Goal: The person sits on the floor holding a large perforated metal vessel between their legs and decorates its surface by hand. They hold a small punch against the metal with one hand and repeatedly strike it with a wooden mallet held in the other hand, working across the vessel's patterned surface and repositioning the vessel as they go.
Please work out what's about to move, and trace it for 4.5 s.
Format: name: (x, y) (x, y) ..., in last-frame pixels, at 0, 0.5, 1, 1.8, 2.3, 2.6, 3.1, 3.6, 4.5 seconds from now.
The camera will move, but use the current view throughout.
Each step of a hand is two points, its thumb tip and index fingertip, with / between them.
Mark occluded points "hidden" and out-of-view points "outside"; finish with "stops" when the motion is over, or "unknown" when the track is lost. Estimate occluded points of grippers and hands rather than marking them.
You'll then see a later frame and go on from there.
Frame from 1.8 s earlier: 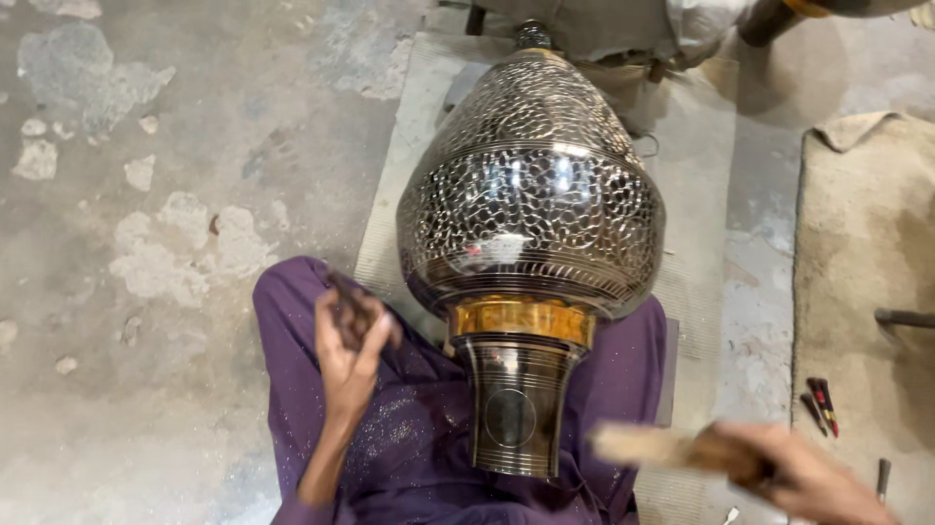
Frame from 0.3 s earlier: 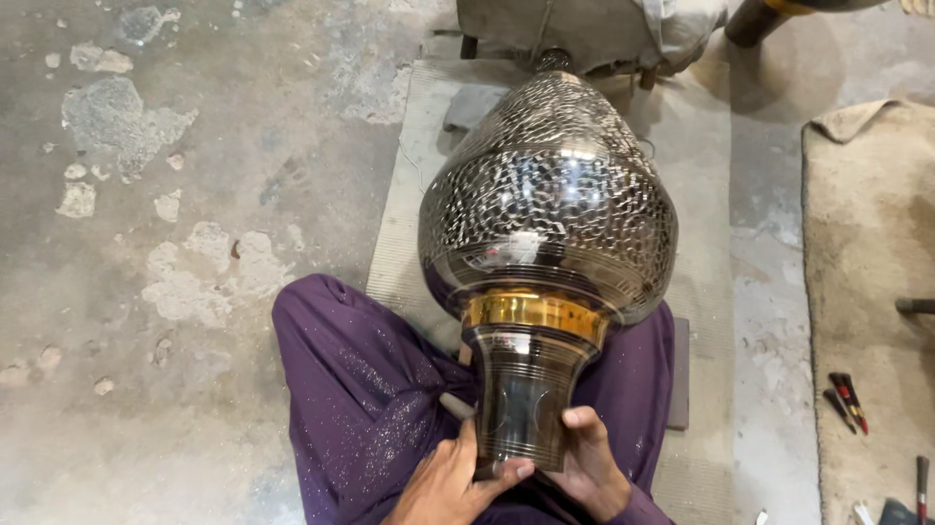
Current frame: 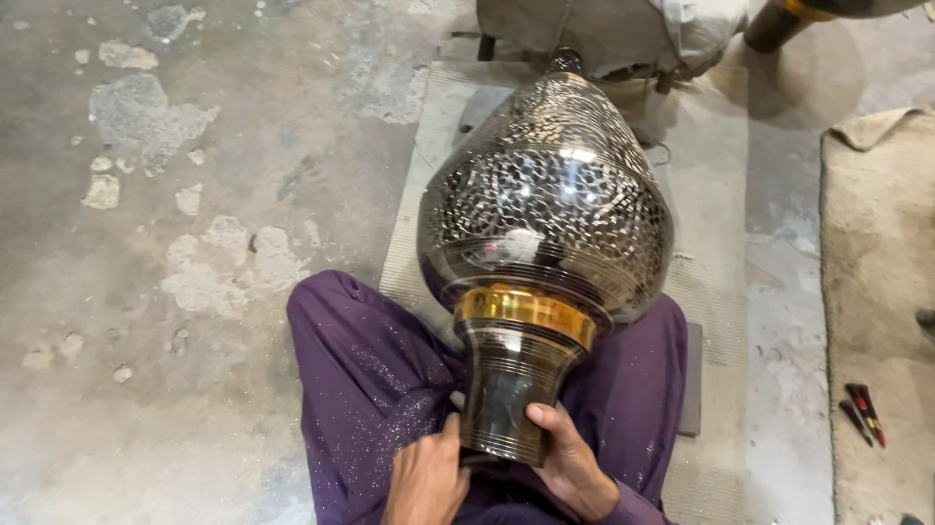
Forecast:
small dark metal punch: (475, 461) (525, 488) (472, 473) (492, 261) (691, 259) (724, 291) (721, 306) (726, 310) (713, 309)
wooden mallet stick: (459, 401) (459, 401) (459, 401) (580, 485) outside outside outside outside (851, 320)
left hand: (457, 468)/(448, 416) (519, 488)/(497, 474) (454, 476)/(447, 455) (509, 269)/(495, 223) (674, 289)/(709, 228) (688, 312)/(734, 273) (683, 316)/(734, 291) (688, 308)/(738, 293) (664, 304)/(723, 293)
right hand: (535, 409)/(510, 389) (580, 418)/(547, 396) (553, 420)/(485, 388) (588, 514)/(589, 460) outside/(812, 515) (844, 446)/(831, 454) (773, 377)/(790, 382) (790, 381)/(799, 386) (759, 380)/(785, 371)

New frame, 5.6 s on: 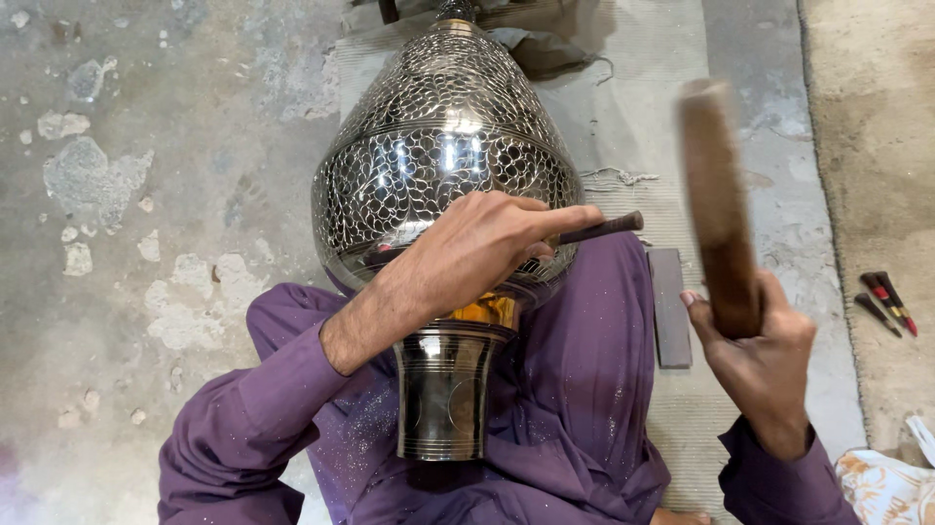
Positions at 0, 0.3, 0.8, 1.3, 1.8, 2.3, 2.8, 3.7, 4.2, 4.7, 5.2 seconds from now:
small dark metal punch: (590, 230) (589, 236) (579, 236) (574, 239) (578, 225) (582, 234) (573, 235) (564, 238) (575, 227) (569, 231) (556, 235)
wooden mallet stick: (720, 211) (701, 223) (683, 220) (668, 214) (711, 205) (688, 212) (680, 209) (708, 234) (759, 203) (716, 209) (684, 205)
left hand: (547, 234)/(596, 209) (549, 240)/(591, 216) (531, 251)/(579, 223) (532, 258)/(571, 225) (539, 249)/(581, 210) (535, 240)/(586, 212) (529, 251)/(571, 219) (525, 256)/(560, 221) (534, 248)/(578, 209) (520, 241)/(564, 215) (519, 257)/(555, 215)
right hand: (686, 301)/(720, 289) (688, 294)/(723, 280) (681, 287)/(720, 270) (682, 297)/(714, 277) (689, 293)/(731, 281) (697, 286)/(735, 261) (695, 280)/(724, 249) (694, 300)/(714, 274) (699, 288)/(731, 273) (698, 277)/(737, 255) (701, 272)/(731, 235)

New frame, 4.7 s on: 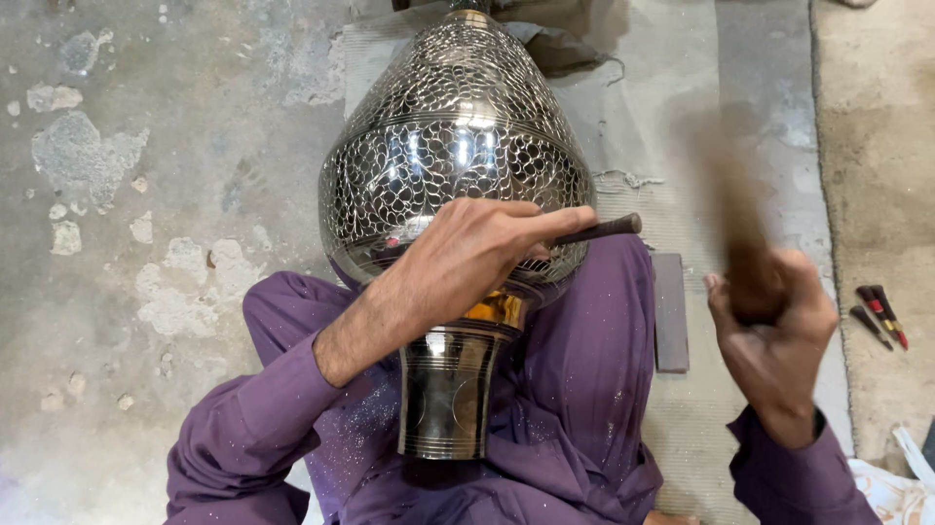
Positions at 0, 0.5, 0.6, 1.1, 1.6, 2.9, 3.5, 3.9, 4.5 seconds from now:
small dark metal punch: (589, 232) (578, 235) (577, 234) (575, 234) (586, 226) (564, 235) (575, 220) (568, 221) (554, 225)
wooden mallet stick: (735, 216) (707, 211) (832, 249) (837, 244) (755, 209) (729, 219) (827, 182) (659, 204) (732, 187)
left hand: (538, 240)/(585, 216) (538, 256)/(578, 215) (537, 257)/(574, 216) (535, 261)/(570, 220) (541, 248)/(587, 209) (525, 257)/(560, 214) (532, 247)/(576, 201) (525, 241)/(565, 202) (515, 250)/(547, 205)
right hand: (712, 283)/(754, 263) (719, 279)/(754, 244) (713, 290)/(751, 258) (712, 288)/(747, 260) (711, 280)/(748, 264) (716, 276)/(756, 248) (711, 278)/(738, 255) (716, 267)/(720, 231) (724, 259)/(763, 230)

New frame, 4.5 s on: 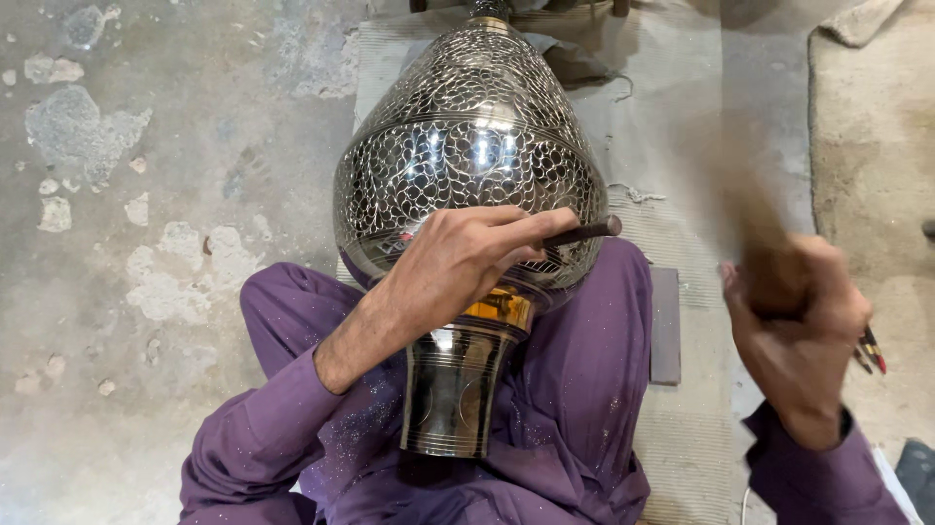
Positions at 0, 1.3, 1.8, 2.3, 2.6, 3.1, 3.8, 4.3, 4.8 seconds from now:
small dark metal punch: (576, 233) (580, 224) (568, 226) (556, 229) (560, 206) (562, 215) (545, 215) (532, 225) (554, 208)
wooden mallet stick: (745, 209) (798, 218) (825, 234) (832, 238) (710, 166) (693, 177) (616, 181) (623, 201) (819, 149)
left hand: (535, 255)/(572, 213) (532, 239)/(575, 208) (529, 252)/(560, 207) (521, 258)/(549, 212) (524, 243)/(556, 192) (519, 235)/(556, 195) (510, 240)/(539, 194) (506, 244)/(532, 198) (514, 238)/(551, 194)
right hand: (733, 276)/(773, 251) (713, 266)/(733, 249) (713, 270)/(740, 240) (706, 269)/(739, 240) (703, 285)/(759, 227) (739, 252)/(772, 190) (710, 248)/(721, 198) (705, 263)/(719, 214) (709, 250)/(765, 180)

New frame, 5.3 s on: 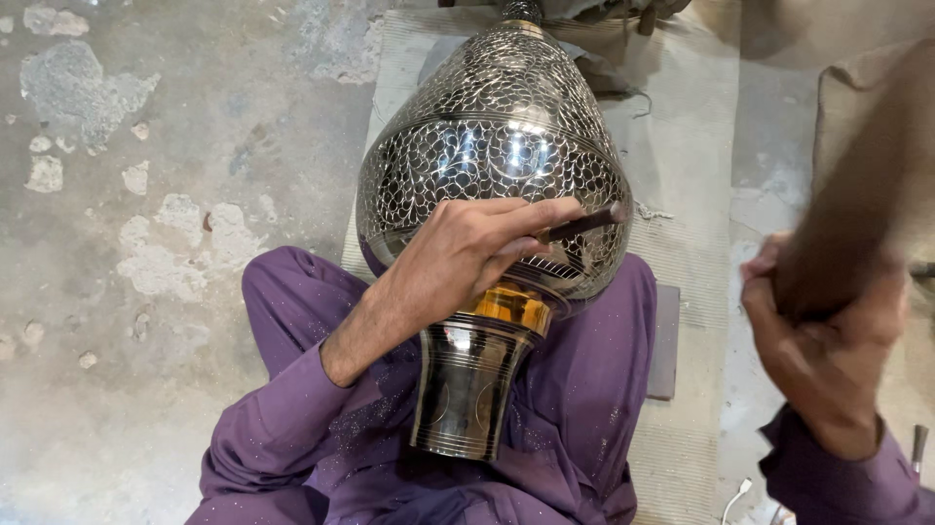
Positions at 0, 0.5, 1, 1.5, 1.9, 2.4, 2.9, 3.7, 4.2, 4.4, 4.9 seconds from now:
small dark metal punch: (580, 225) (566, 232) (570, 213) (586, 225) (569, 219) (552, 225) (554, 216) (551, 213) (539, 216) (537, 217) (543, 201)
wooden mallet stick: (859, 190) (830, 209) (689, 196) (841, 179) (698, 182) (647, 192) (651, 192) (640, 182) (627, 176) (812, 134) (698, 126)
left hand: (542, 250)/(578, 206) (535, 255)/(566, 208) (539, 243)/(572, 197) (544, 242)/(587, 207) (532, 242)/(567, 200) (526, 252)/(552, 205) (527, 246)/(555, 197) (524, 237)/(555, 190) (514, 240)/(533, 194) (513, 247)/(530, 197) (516, 233)/(540, 184)
right hand: (743, 264)/(792, 223) (738, 272)/(779, 228) (748, 277)/(776, 213) (742, 283)/(791, 250) (745, 269)/(781, 218) (743, 261)/(752, 185) (744, 277)/(758, 210) (765, 270)/(753, 196) (747, 264)/(720, 176) (731, 242)/(765, 171) (726, 245)/(798, 157)

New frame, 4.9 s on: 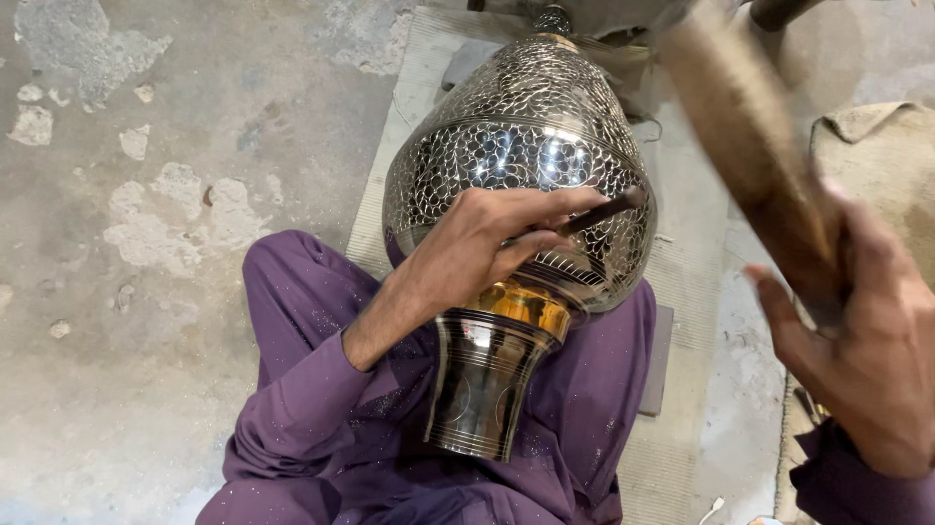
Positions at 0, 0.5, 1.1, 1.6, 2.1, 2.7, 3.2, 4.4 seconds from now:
small dark metal punch: (596, 214) (599, 219) (576, 223) (580, 207) (583, 211) (558, 217) (560, 217) (553, 206)
wooden mallet stick: (752, 160) (812, 174) (836, 188) (726, 153) (818, 149) (751, 157) (746, 165) (639, 168)
left hand: (563, 242)/(597, 198) (559, 240)/(599, 204) (547, 253)/(571, 207) (548, 234)/(576, 190) (547, 239)/(579, 195) (536, 245)/(557, 197) (532, 245)/(554, 201) (527, 240)/(545, 188)
right hand: (764, 275)/(847, 201) (805, 271)/(874, 199) (755, 264)/(790, 226) (764, 259)/(822, 171) (778, 246)/(827, 194) (770, 268)/(771, 175) (772, 271)/(772, 180) (790, 242)/(768, 165)

